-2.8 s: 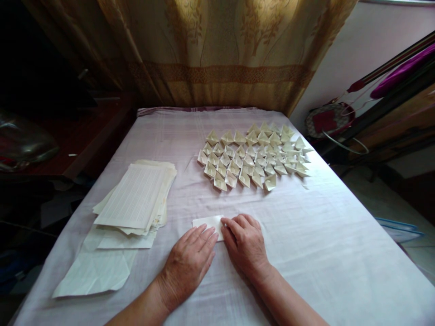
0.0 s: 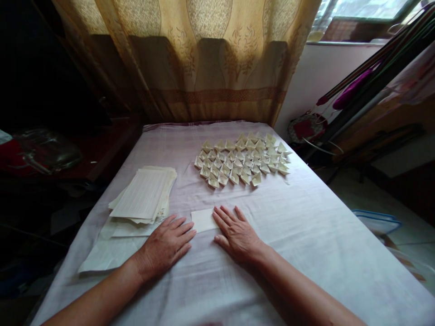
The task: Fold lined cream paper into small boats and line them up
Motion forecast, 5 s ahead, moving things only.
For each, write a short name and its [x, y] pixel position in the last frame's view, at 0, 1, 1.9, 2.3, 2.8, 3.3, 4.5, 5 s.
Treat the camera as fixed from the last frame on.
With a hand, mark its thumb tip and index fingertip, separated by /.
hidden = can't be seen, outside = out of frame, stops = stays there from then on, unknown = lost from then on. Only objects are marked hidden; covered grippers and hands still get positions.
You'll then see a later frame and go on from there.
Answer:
folded cream paper: [205, 220] [206, 217] [210, 235] [209, 232] stops
left hand: [190, 246]/[196, 236] [214, 225]/[214, 230] [207, 252]/[210, 250] [202, 247]/[205, 249] [199, 237]/[203, 228] [203, 249]/[209, 237] stops
right hand: [214, 239]/[211, 215] [227, 235]/[220, 220] [221, 244]/[216, 242] [219, 238]/[215, 238] [216, 228]/[215, 220] [216, 226]/[218, 232] [215, 228]/[217, 230] [216, 231]/[220, 227]

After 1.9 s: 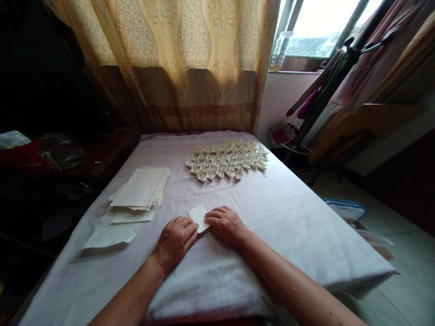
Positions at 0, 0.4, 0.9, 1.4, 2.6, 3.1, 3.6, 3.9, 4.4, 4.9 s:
left hand: [196, 230]/[199, 229] [192, 226]/[195, 228] [190, 218]/[193, 210] [192, 226]/[199, 218] [194, 228]/[200, 221] [193, 226]/[200, 221] [194, 228]/[199, 222] [192, 231]/[197, 223] [193, 227]/[196, 224] [189, 232]/[195, 224]
right hand: [209, 224]/[205, 224] [207, 219]/[204, 220] [205, 212]/[204, 206] [205, 210]/[206, 215] [204, 212]/[206, 214] [205, 216]/[208, 212] [207, 216]/[210, 213] [207, 215]/[210, 213] [206, 215]/[209, 213] [200, 222]/[197, 223]

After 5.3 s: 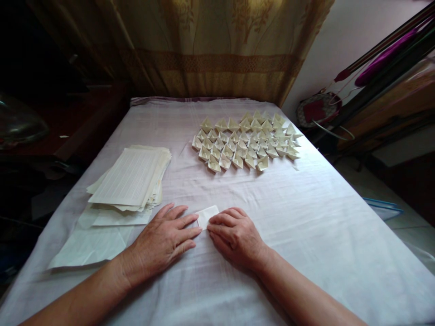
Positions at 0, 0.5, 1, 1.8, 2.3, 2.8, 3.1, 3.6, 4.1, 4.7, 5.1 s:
folded cream paper: [208, 217] [207, 217] [208, 218] [209, 214] [207, 211] stops
left hand: [196, 242]/[203, 233] [196, 242]/[203, 231] [196, 224]/[193, 215] [208, 231]/[212, 230] [202, 229]/[208, 226] [201, 232]/[211, 225] [201, 232]/[211, 225] [200, 233]/[210, 225] [201, 232]/[210, 223] [202, 230]/[210, 223] [205, 232]/[214, 220]
right hand: [212, 232]/[205, 231] [211, 231]/[206, 231] [213, 227]/[208, 227] [225, 220]/[216, 220] [223, 225]/[213, 218] [217, 220]/[217, 224] [217, 213]/[220, 219] stops

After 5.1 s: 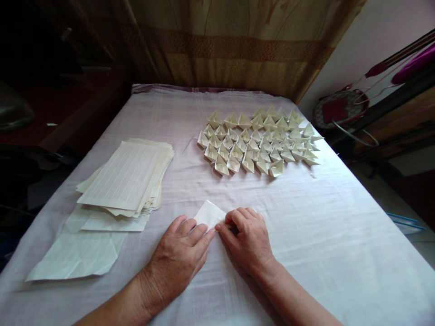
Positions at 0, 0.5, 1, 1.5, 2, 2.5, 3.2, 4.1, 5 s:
left hand: [208, 244]/[218, 232] [209, 244]/[217, 232] [207, 242]/[218, 231] [196, 230]/[205, 220] [198, 230]/[203, 222] [212, 248]/[212, 243] [210, 235]/[203, 238] [209, 222]/[202, 226] [206, 229]/[201, 228]
right hand: [220, 222]/[227, 228] [229, 220]/[234, 224] [224, 236]/[216, 232] [228, 237]/[223, 231] [221, 234]/[221, 229] [219, 239]/[214, 241] [218, 237]/[217, 237] [225, 239]/[214, 234] [218, 228]/[214, 227]

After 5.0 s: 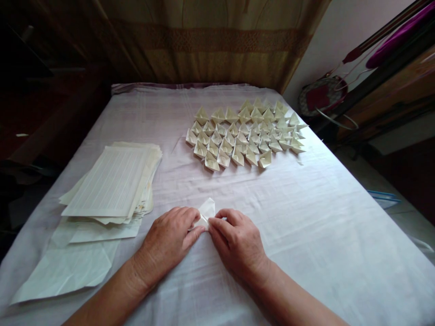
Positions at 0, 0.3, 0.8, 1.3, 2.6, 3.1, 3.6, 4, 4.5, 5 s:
left hand: [201, 227]/[197, 226] [198, 221]/[193, 228] [199, 217]/[194, 224] [199, 217]/[194, 224] [197, 246]/[207, 229] [198, 246]/[208, 230] [195, 247]/[206, 231] [187, 255]/[198, 237] [198, 254]/[201, 234] [201, 244]/[207, 227]
right hand: [213, 225]/[209, 224] [213, 223]/[209, 224] [212, 223]/[209, 224] [211, 223]/[209, 224] [210, 224]/[206, 221] [212, 230]/[203, 221] [212, 233]/[202, 224] [212, 234]/[203, 224] [218, 244]/[205, 234] [215, 244]/[203, 230]

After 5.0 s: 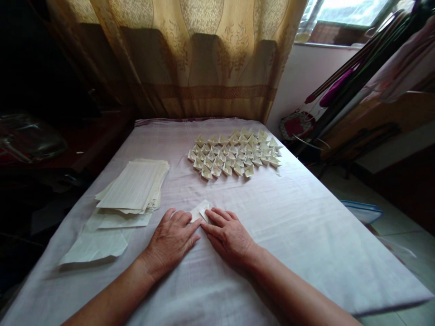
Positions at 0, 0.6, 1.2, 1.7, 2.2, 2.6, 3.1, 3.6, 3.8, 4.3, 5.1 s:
folded cream paper: [200, 212] [205, 217] [200, 208] [199, 208] [203, 218] stops
left hand: [197, 233]/[202, 221] [205, 227]/[199, 226] [189, 213]/[194, 211] [191, 213]/[193, 211] [193, 220]/[203, 215] [191, 236]/[203, 221] [195, 233]/[202, 222] [194, 228]/[202, 222] [193, 231]/[203, 221] [199, 228]/[202, 223] [197, 222]/[199, 220]
right hand: [208, 234]/[199, 223] [212, 232]/[207, 229] [211, 216]/[204, 212] [206, 221]/[200, 218] [215, 222]/[207, 215] [212, 222]/[212, 224] [212, 222]/[210, 227] [212, 221]/[210, 225] [210, 226]/[210, 225] [209, 224]/[207, 224] [210, 215]/[212, 221]

